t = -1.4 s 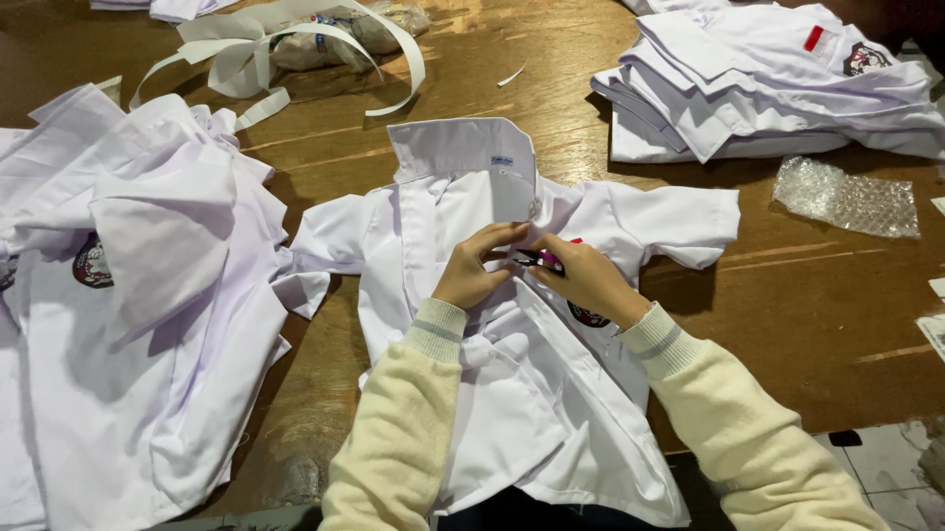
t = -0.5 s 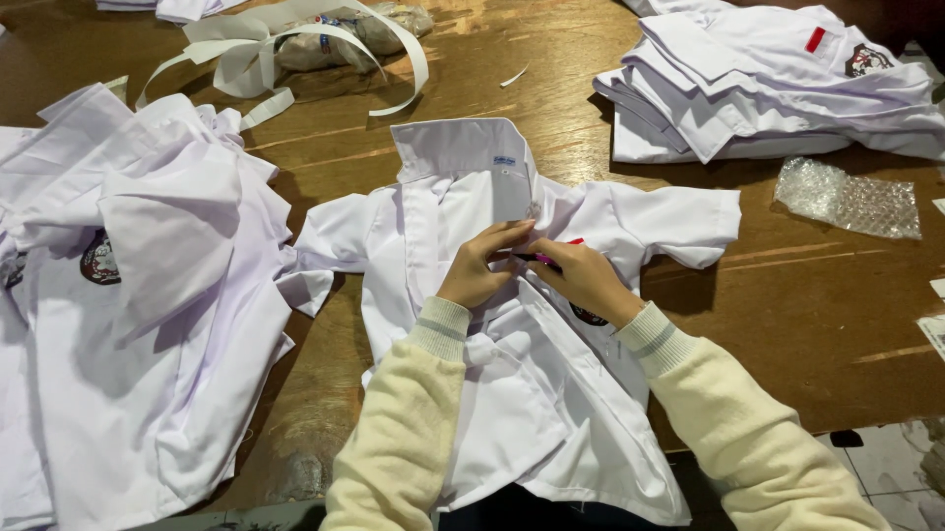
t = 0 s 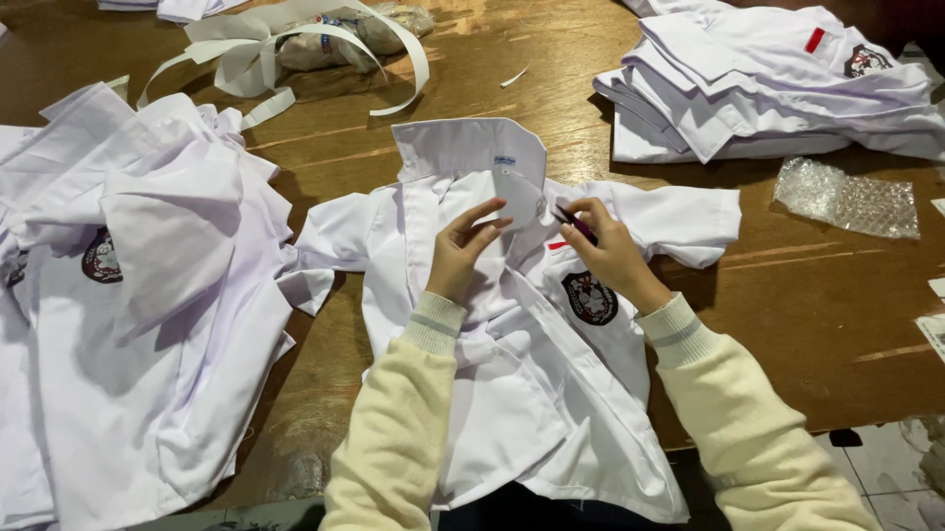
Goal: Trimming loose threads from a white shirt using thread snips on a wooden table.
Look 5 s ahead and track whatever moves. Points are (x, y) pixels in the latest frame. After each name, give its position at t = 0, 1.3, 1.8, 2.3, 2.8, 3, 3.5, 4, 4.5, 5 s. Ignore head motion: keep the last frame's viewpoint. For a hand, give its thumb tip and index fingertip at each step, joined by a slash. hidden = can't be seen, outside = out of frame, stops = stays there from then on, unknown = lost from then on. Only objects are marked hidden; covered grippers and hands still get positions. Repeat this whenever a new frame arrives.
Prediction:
white short-sleeved uniform shirt with badge: (511, 324) (516, 326) (519, 329) (522, 328) (516, 317) (508, 321) (503, 321) (512, 309) (520, 291) (523, 292)
black and pink thread snips: (574, 223) (645, 178) (575, 200) (599, 156) (587, 366) (547, 412) (686, 259) (659, 140) (692, 211) (644, 264)
left hand: (497, 228)/(497, 197) (529, 216)/(503, 188) (546, 229)/(546, 204) (542, 222)/(527, 187) (525, 186)/(535, 156) (537, 204)/(529, 159) (537, 252)/(513, 205) (589, 484)/(595, 495) (566, 320)/(573, 295) (557, 188)/(546, 196)
right hand: (561, 228)/(565, 209) (612, 178)/(621, 170) (551, 211)/(566, 198) (576, 156)/(573, 154) (554, 386)/(547, 348) (533, 425)/(529, 392) (661, 263)/(670, 246) (653, 139)/(656, 140) (664, 237)/(669, 224) (601, 266)/(609, 255)

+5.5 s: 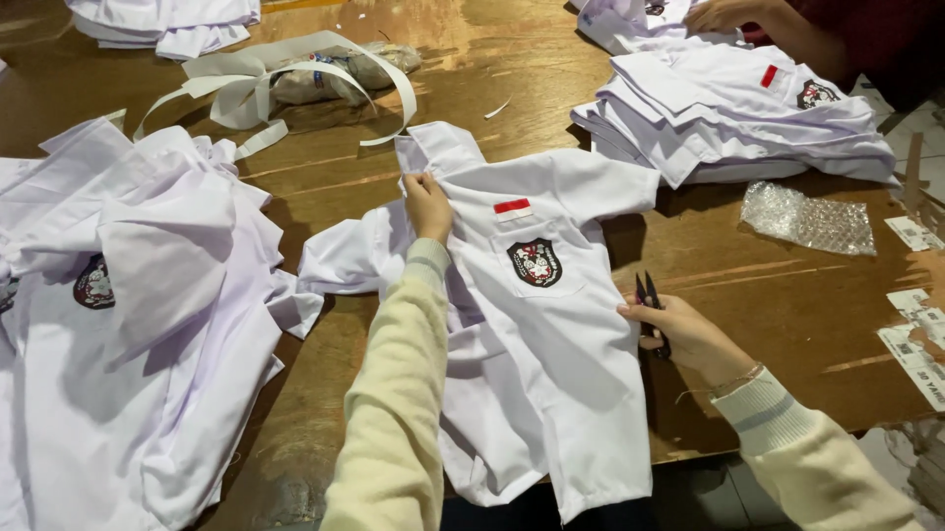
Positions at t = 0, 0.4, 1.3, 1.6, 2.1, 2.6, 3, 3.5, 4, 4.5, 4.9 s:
white short-sleeved uniform shirt with badge: (509, 310) (509, 308) (506, 329) (500, 326) (488, 316) (493, 327) (491, 328) (510, 333) (510, 327) (534, 302) (525, 318)
black and pink thread snips: (651, 310) (660, 309) (627, 302) (613, 319) (606, 437) (619, 417) (659, 385) (731, 487) (716, 502) (792, 474) (820, 464)
left hand: (424, 173)/(424, 178) (422, 182)/(423, 186) (642, 514)/(618, 444) (581, 403)/(564, 354) (533, 385)/(510, 347) (537, 450)/(506, 397) (449, 456)/(462, 437) (487, 450)/(483, 395) (583, 198)/(571, 151) (608, 121)/(602, 84) (566, 190)/(573, 180)
right hand: (618, 310)/(620, 306) (623, 307)/(634, 310) (590, 310)/(608, 305) (586, 322)/(594, 323) (554, 459)/(578, 421) (606, 407)/(604, 397) (641, 382)/(634, 366) (716, 497)/(697, 463) (695, 502)/(679, 487) (759, 488)/(744, 466) (783, 470)/(778, 426)

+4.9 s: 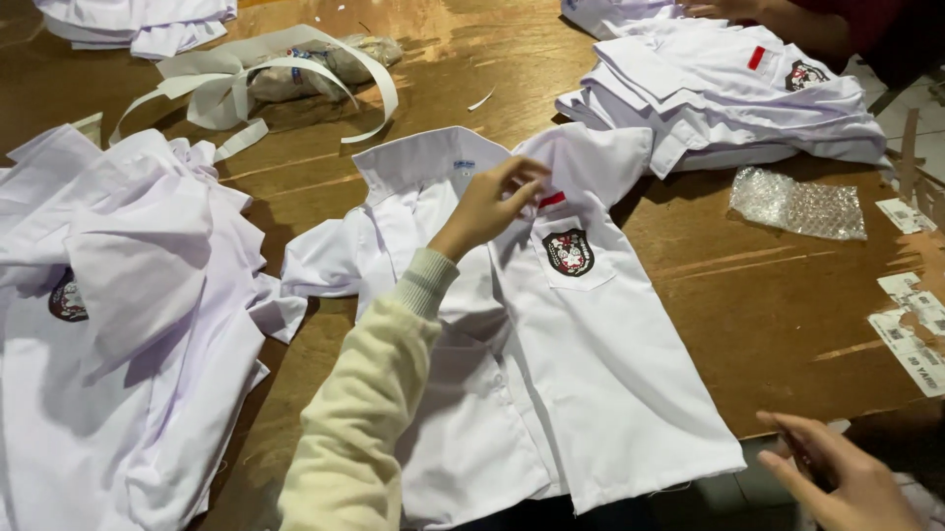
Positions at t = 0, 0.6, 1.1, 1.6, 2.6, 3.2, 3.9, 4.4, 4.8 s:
black and pink thread snips: (803, 454) (519, 233) (532, 228) (533, 217) (517, 225) (498, 185) (532, 213) (515, 223) (513, 222)
left hand: (542, 185)/(549, 174) (507, 257)/(484, 252) (492, 250)/(488, 251) (503, 233)/(501, 230) (502, 239)/(500, 236) (495, 236)/(501, 232) (501, 232)/(493, 213) (506, 231)/(488, 224) (504, 233)/(489, 213)
right hand: (766, 461)/(762, 417) (507, 243)/(506, 226) (518, 228)/(518, 218) (522, 220)/(517, 198) (524, 229)/(516, 213) (487, 194)/(487, 173) (519, 218)/(523, 197) (512, 230)/(508, 210) (511, 229)/(506, 211)

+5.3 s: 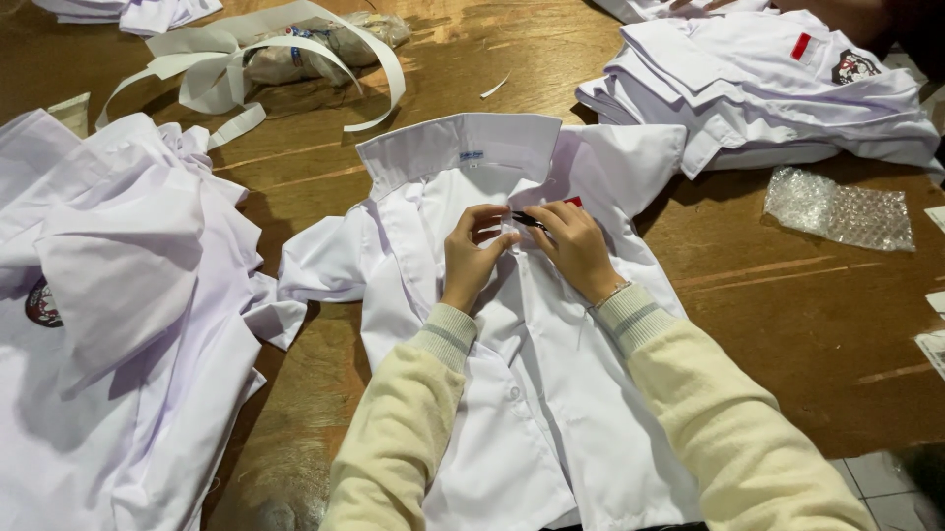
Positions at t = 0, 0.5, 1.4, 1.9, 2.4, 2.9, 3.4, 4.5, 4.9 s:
black and pink thread snips: (530, 220) (526, 219) (558, 231) (543, 267) (537, 269) (536, 268) (548, 257) (553, 238) (552, 237)
left hand: (523, 234)/(501, 209) (523, 235)/(502, 211) (486, 257)/(512, 227) (514, 265)/(510, 259) (515, 253)/(503, 247) (517, 252)/(509, 246) (486, 214)/(478, 211) (307, 198)/(287, 165) (483, 223)/(470, 197)
right hand: (530, 225)/(524, 209) (527, 222)/(521, 210) (545, 236)/(548, 212) (530, 277)/(527, 252) (528, 282)/(525, 259) (528, 279)/(523, 261) (534, 269)/(536, 248) (544, 240)/(542, 230) (543, 240)/(540, 230)

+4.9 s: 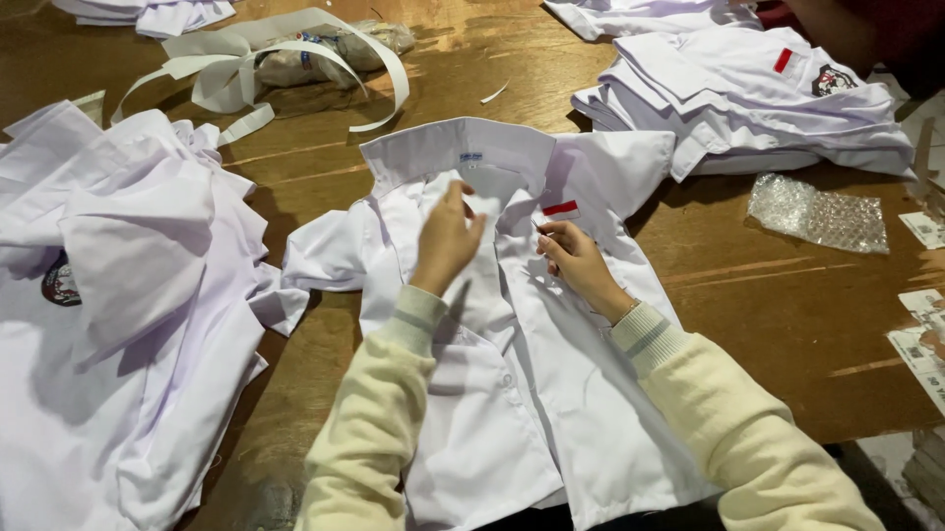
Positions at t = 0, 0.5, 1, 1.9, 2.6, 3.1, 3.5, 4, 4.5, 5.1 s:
black and pink thread snips: (551, 236) (551, 240) (550, 239) (553, 220) (565, 235) (559, 242) (553, 241) (552, 241) (558, 240) (589, 212)
left hand: (485, 221)/(473, 195) (500, 226)/(496, 228) (472, 209)/(472, 214) (521, 219)/(521, 220) (526, 220)/(527, 222) (530, 221)/(529, 223) (531, 221)/(531, 223) (530, 222)/(531, 224) (531, 220)/(530, 222) (339, 169)/(302, 141)
right hand: (542, 239)/(539, 229) (541, 242)/(540, 233) (538, 244)/(539, 233) (547, 225)/(551, 214) (555, 244)/(558, 224) (558, 256)/(559, 236) (555, 253)/(556, 240) (557, 254)/(556, 242) (556, 253)/(558, 235) (577, 216)/(586, 201)

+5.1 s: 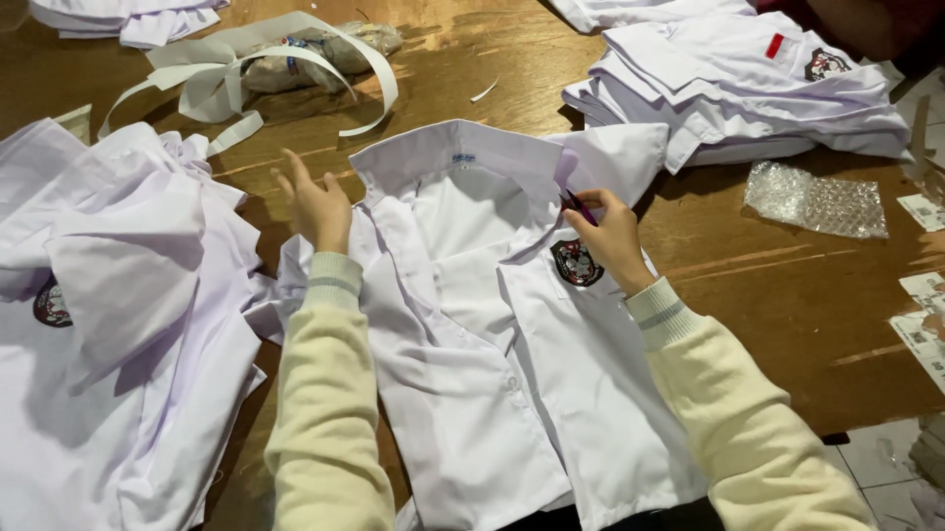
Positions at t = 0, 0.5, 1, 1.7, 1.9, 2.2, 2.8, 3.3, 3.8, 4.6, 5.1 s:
black and pink thread snips: (580, 208) (587, 201) (594, 194) (568, 213) (569, 211) (571, 213) (567, 215) (559, 217) (532, 211) (533, 216) (523, 213)
left hand: (327, 175)/(287, 149) (426, 180)/(412, 167) (530, 208)/(522, 209) (505, 227)/(487, 199) (539, 221)/(550, 202) (516, 206)/(507, 181) (515, 203)/(510, 199) (503, 195)/(498, 193) (512, 197)/(510, 193) (500, 195)/(497, 191) (505, 197)/(500, 193)
right hand: (568, 213)/(577, 197) (578, 202)/(588, 190) (582, 194)/(595, 182) (558, 215)/(565, 205) (559, 213)/(566, 201) (559, 214)/(567, 203) (557, 217)/(565, 203) (543, 223)/(552, 207) (521, 215)/(529, 195) (524, 224)/(530, 205) (516, 219)/(520, 201)

